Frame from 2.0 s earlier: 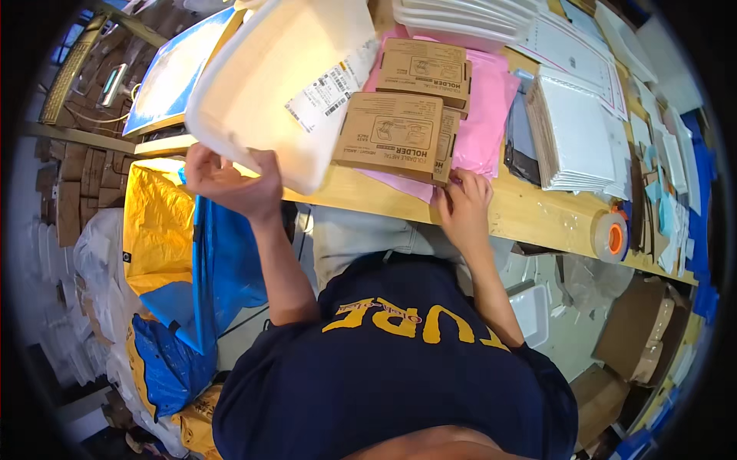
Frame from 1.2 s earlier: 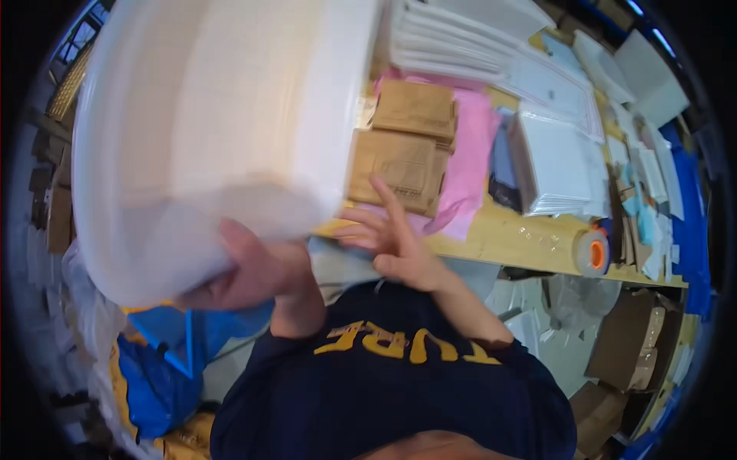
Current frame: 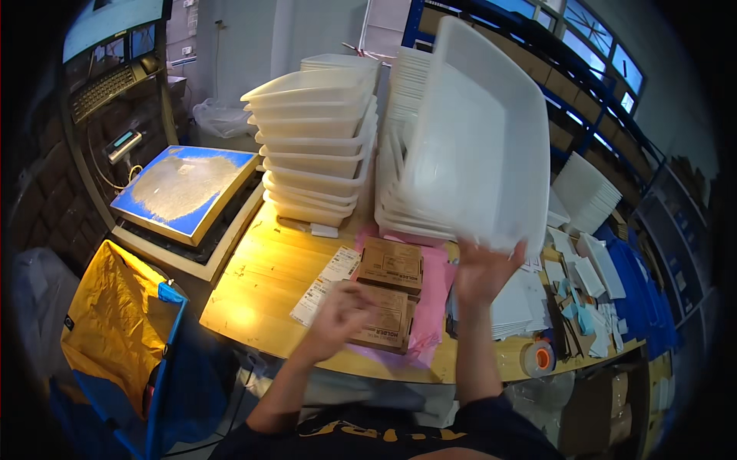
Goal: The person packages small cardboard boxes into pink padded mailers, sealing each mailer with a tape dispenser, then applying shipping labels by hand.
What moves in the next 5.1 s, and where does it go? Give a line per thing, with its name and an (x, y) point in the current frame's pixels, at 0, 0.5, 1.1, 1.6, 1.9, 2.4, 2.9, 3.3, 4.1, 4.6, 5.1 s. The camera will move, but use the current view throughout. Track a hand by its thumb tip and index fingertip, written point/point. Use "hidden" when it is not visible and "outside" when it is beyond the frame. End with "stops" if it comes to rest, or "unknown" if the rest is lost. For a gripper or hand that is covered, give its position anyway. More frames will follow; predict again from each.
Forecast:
white plastic tray: (481, 138) (454, 40) hidden hidden hidden hidden hidden hidden hidden hidden hidden
blue-backed sticker strip: (579, 308) (579, 308) (579, 308) (579, 308) (576, 300) (567, 331) (403, 413) (436, 389) (372, 380) (357, 351) (358, 355)
left hand: (364, 316)/(359, 292) (244, 314)/(239, 307) (247, 313)/(242, 306) (240, 308)/(236, 304) (239, 306)/(235, 302) (355, 336)/(354, 314) (466, 392)/(475, 377) (421, 415)/(422, 404) (369, 383)/(364, 379) (356, 363)/(351, 361) (354, 363)/(349, 362)
right hand: (521, 238)/(506, 209) (516, 40)/(508, 51) (560, 217)/(559, 217) (533, 294)/(537, 295) (573, 305)/(585, 297) (569, 353)/(576, 339) (448, 440)/(472, 420) (437, 383)/(459, 357) (384, 366)/(386, 356) (370, 323)/(373, 317) (372, 321)/(376, 311)

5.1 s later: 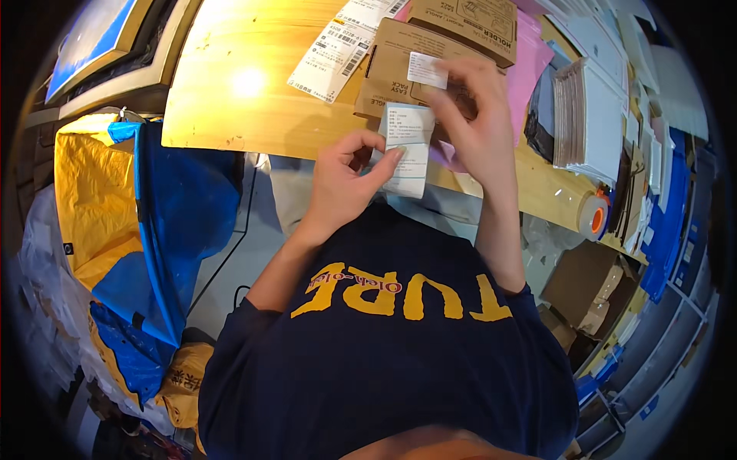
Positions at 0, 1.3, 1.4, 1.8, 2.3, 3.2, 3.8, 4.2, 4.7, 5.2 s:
blue-backed sticker strip: (405, 152) (425, 162) (446, 170) (452, 126) (447, 164) (417, 142) (476, 134) (502, 167) (465, 162) (415, 176)
brown cardboard holder box: (420, 75) (431, 77) (449, 76) (488, 11) (486, 14) (486, 14) (482, 62) (446, 105) stops
left hand: (397, 161)/(388, 157) (388, 135)/(397, 117) (399, 137)/(411, 119) (409, 70)/(439, 49) (411, 102)/(415, 98) (380, 87)/(370, 85) (424, 98)/(413, 98) (438, 120)/(442, 108) (438, 89)/(418, 94) (415, 97)/(416, 74)
right hand: (436, 94)/(444, 77) (459, 106)/(492, 80) (469, 114)/(500, 85) (528, 47)/(553, 30) (444, 157)/(450, 111) (479, 77)/(503, 68) (510, 115)/(522, 83) (488, 155)/(510, 102) (457, 175)/(478, 115) (450, 164)/(458, 122)

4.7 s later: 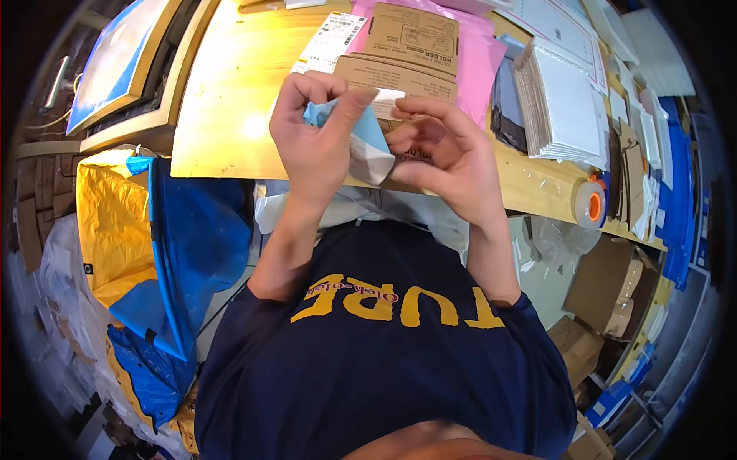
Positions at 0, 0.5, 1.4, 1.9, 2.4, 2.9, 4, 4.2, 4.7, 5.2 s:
blue-backed sticker strip: (360, 140) (324, 160) (326, 196) (352, 214) (576, 243) (637, 165) stops
brown cardboard holder box: (397, 101) (397, 101) (397, 101) (397, 101) (397, 101) (426, 117) (419, 109) (424, 108) (415, 110) (406, 116)
left hand: (359, 97)/(340, 104) (333, 106)/(330, 88) (310, 142)/(299, 128) (356, 218)/(358, 204) (457, 243)/(497, 210) (387, 170)/(408, 157) (376, 122)/(401, 101) (377, 116)/(399, 98) (386, 100)/(404, 77) (366, 144)/(385, 127)
right hand: (392, 166)/(397, 109) (386, 159)/(386, 120) (429, 35)/(447, 32) (426, 225)/(419, 199) (557, 220)/(566, 204) (641, 165)/(651, 168) (426, 170)/(474, 123) (425, 171)/(460, 145) (411, 177)/(418, 140) (436, 153)/(448, 114)

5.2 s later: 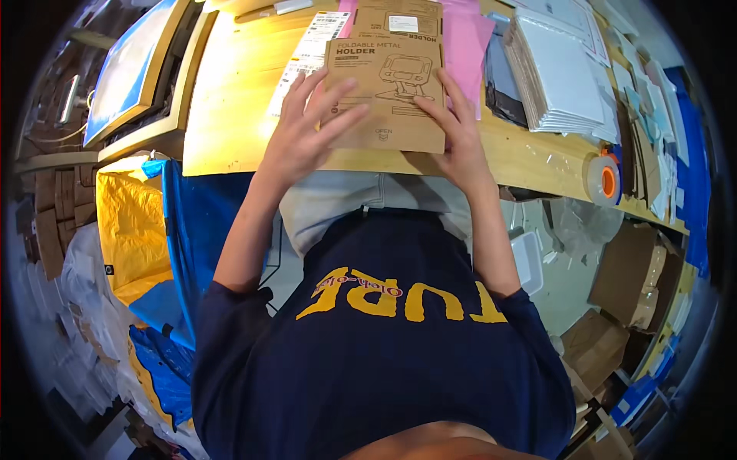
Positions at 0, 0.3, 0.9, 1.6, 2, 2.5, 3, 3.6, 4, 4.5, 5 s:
brown cardboard holder box: (383, 94) (391, 61) (385, 67) (438, 113) (393, 5) stops
brown cardboard holder box: (335, 56) (335, 56) (335, 56) (335, 56) (375, 87) (384, 74) (376, 86) (374, 92) (388, 63) (388, 55) (390, 68)
left hand: (353, 128)/(368, 109) (338, 66)/(319, 16) (297, 37)/(318, 26) (367, 137)/(359, 104) (349, 132)/(356, 90) (354, 95)/(351, 50) (349, 124)/(359, 94) (338, 128)/(349, 97) (339, 76)/(334, 39) (334, 56)/(320, 29) (343, 81)/(336, 66)
right hand: (428, 132)/(431, 90) (449, 68)/(452, 34) (482, 57)/(469, 26) (492, 137)/(503, 89) (455, 39)/(473, 27) (435, 111)/(440, 68) (410, 141)/(439, 95) (415, 142)/(418, 101) (453, 72)/(463, 45) (446, 62)/(462, 36) (452, 78)/(464, 45)

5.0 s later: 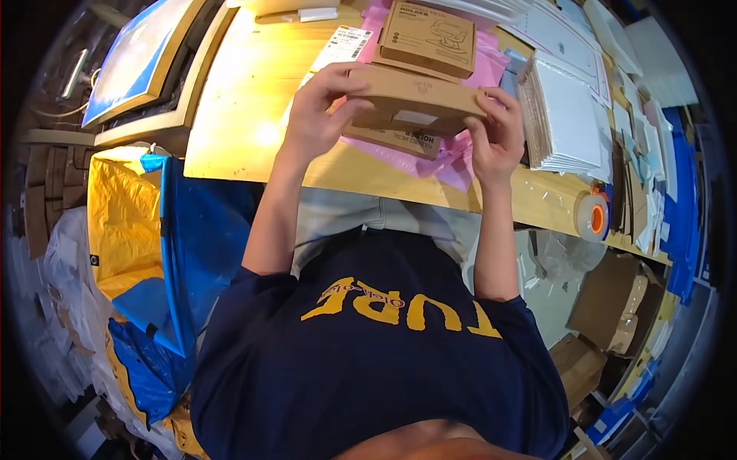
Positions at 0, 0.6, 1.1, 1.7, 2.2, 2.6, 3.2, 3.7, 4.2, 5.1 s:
brown cardboard holder box: (427, 38) (427, 38) (448, 61) (436, 136) (506, 140) (569, 177) (458, 204) (432, 196) (423, 192) (457, 198)
brown cardboard holder box: (417, 101) (438, 34) (474, 54) (474, 110) (536, 130) (569, 235) (488, 233) (482, 216) (473, 206) (500, 177)
pink plastic mailer: (455, 149) (455, 149) (455, 149) (382, 69) (427, 68) (446, 107) (446, 117) (433, 101) (441, 100) (407, 97)
left hand: (367, 106)/(364, 90) (385, 50)/(379, 32) (346, 84)/(331, 87) (366, 52)/(361, 54) outside (375, 126)/(363, 108) (423, 162)/(438, 140) (419, 138)/(419, 125) (370, 125)/(386, 91) (423, 174)/(446, 129)
right hand: (470, 116)/(487, 87) (468, 55)/(467, 48) (491, 87)/(490, 75) (412, 168)/(451, 136) (485, 185)/(515, 160) (556, 276)/(570, 243) (507, 264)/(500, 238) (503, 244)/(491, 217) (506, 224)/(490, 208) (508, 194)/(500, 168)

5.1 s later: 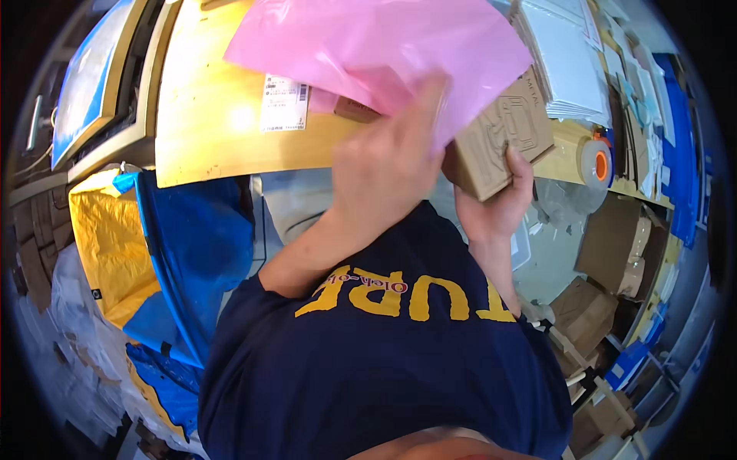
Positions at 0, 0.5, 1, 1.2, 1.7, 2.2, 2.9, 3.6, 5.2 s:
brown cardboard holder box: (466, 170) (470, 154) (459, 125) (473, 118) (504, 104) hidden hidden hidden hidden
brown cardboard holder box: (504, 132) (478, 124) (504, 110) (517, 106) (544, 97) hidden hidden hidden hidden
pink plastic mailer: (386, 52) (399, 14) (502, 15) (513, 43) (467, 6) (484, 22) (468, 49) (421, 58) (417, 96)
left hand: (417, 137)/(438, 84) (465, 77)/(489, 61) (513, 99)/(559, 82) (520, 151)/(540, 137) (435, 122)/(431, 111) (485, 168)/(489, 137) (421, 128)/(431, 90) (358, 155)/(365, 126) (336, 178)/(347, 184)
right hand: (514, 150)/(500, 121) (433, 146)/(454, 109) (457, 108)/(525, 78) (520, 109)/(539, 84) (529, 85)/(510, 58) (472, 71)/(499, 55) (484, 65)/(480, 47) (458, 87)/(446, 71) (569, 178)/(565, 168)

